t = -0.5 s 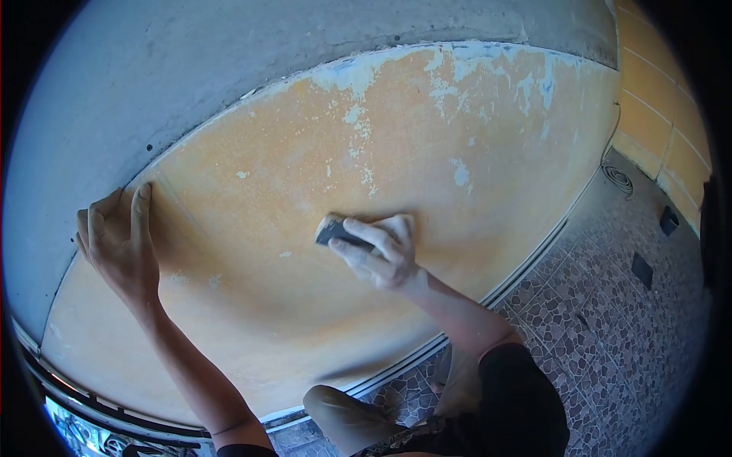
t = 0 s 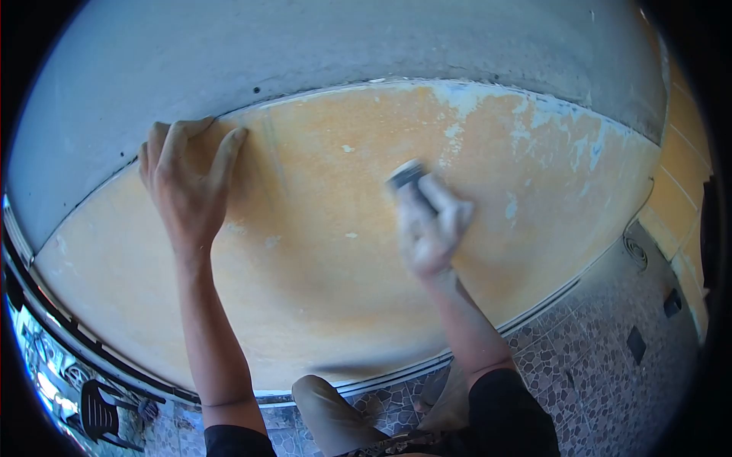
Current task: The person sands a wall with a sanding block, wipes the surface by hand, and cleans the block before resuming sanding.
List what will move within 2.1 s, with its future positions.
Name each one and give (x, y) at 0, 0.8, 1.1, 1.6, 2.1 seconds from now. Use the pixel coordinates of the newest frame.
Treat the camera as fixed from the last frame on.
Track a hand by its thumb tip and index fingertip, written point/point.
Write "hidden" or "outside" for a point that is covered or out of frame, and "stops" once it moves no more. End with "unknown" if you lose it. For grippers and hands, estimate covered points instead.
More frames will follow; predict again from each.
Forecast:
dark gray sanding block: (414, 190) (405, 251) (421, 252) (400, 265) (420, 171)
left hand: (235, 134)/(205, 128) (369, 88)/(382, 67) (333, 91)/(330, 61) (391, 249)/(391, 207) (282, 155)/(259, 108)
right hand: (405, 209)/(405, 192) (401, 272)/(408, 243) (438, 243)/(429, 212) (426, 249)/(393, 217) (412, 196)/(412, 162)

